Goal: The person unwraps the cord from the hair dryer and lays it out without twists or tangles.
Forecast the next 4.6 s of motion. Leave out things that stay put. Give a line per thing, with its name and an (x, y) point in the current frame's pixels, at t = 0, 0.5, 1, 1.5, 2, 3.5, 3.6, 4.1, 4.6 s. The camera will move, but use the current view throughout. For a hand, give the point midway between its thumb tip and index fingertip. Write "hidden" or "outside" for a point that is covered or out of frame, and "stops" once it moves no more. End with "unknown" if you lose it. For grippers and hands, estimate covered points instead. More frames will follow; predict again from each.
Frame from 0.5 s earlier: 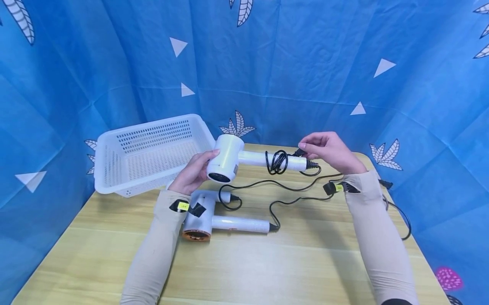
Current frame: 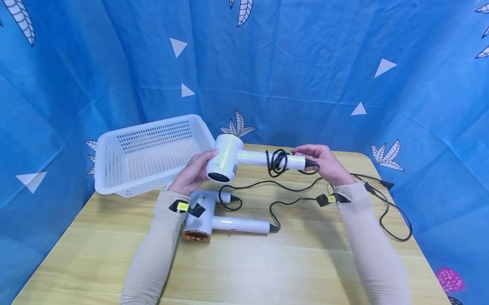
right hand: (293, 158) (285, 171) (279, 181) (275, 188) (283, 180) (312, 150) (310, 151) (300, 159) (287, 172)

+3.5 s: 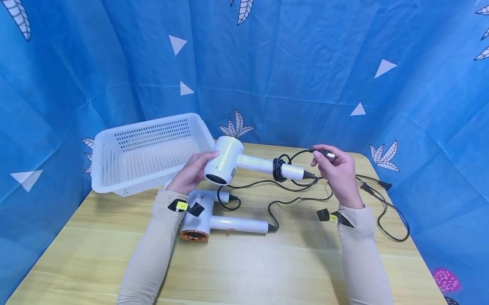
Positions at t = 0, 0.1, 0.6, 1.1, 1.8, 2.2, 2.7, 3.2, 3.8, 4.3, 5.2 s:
white hair dryer with black cord: (238, 161) (238, 161) (236, 158) (234, 154) (232, 153) (232, 153) (233, 155) (235, 156) (237, 158) (235, 158) (230, 154)
left hand: (217, 156) (217, 155) (214, 152) (211, 150) (209, 149) (208, 149) (211, 151) (213, 151) (215, 153) (213, 152) (208, 149)
right hand: (311, 150) (309, 151) (299, 159) (286, 172) (273, 193) (277, 197) (290, 182) (311, 160) (318, 148) (313, 149) (296, 166)

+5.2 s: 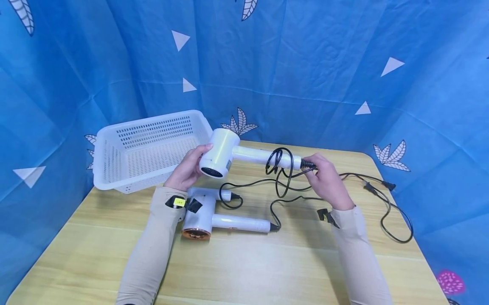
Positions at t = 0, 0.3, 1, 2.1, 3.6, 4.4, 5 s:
right hand: (300, 165) (292, 171) (280, 195) (287, 188) (312, 156) (310, 155) (303, 160)

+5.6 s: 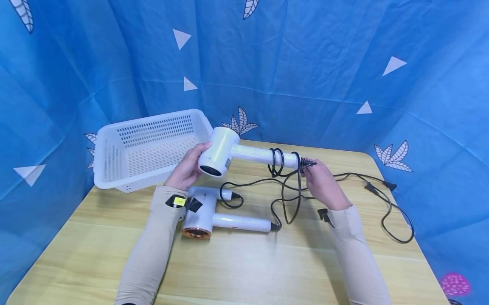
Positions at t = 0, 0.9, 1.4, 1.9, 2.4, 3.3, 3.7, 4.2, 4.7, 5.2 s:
right hand: (300, 170) (287, 182) (297, 177) (303, 165) (290, 177) (299, 179) (306, 171) (314, 162) (320, 157) (306, 163)

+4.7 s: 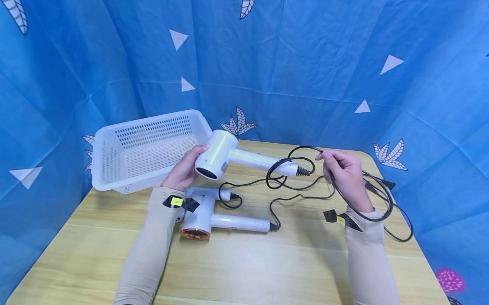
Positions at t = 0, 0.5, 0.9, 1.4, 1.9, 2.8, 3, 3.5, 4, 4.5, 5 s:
white hair dryer with black cord: (230, 155) (228, 152) (226, 149) (225, 146) (226, 147) (233, 158) (233, 159) (233, 158) (228, 152) (226, 149) (225, 147)
left hand: (208, 146) (206, 144) (202, 141) (200, 139) (202, 141) (213, 149) (213, 150) (212, 149) (205, 143) (201, 140) (200, 140)
right hand: (318, 157) (304, 163) (291, 172) (287, 181) (300, 189) (343, 158) (349, 149) (341, 140) (324, 145) (306, 161) (293, 181)

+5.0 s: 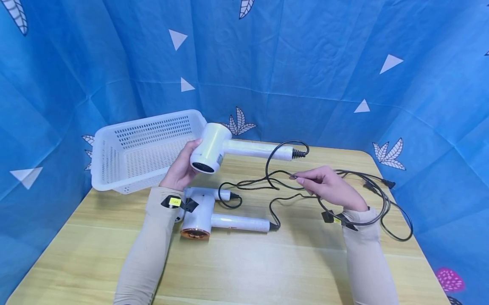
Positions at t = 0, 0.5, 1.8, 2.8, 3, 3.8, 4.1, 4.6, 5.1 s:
white hair dryer with black cord: (225, 147) (223, 145) (219, 149) (240, 163) (241, 169) (224, 164) stops
white perforated plastic basket: (151, 151) (151, 151) (151, 151) (151, 151) (151, 151) (139, 151) stops
left hand: (200, 140) (198, 138) (194, 140) (220, 158) (221, 161) (205, 158) stops
right hand: (292, 180) (290, 201) (388, 148) (414, 133) (405, 134) (386, 157) (380, 166) (377, 174) (364, 177)

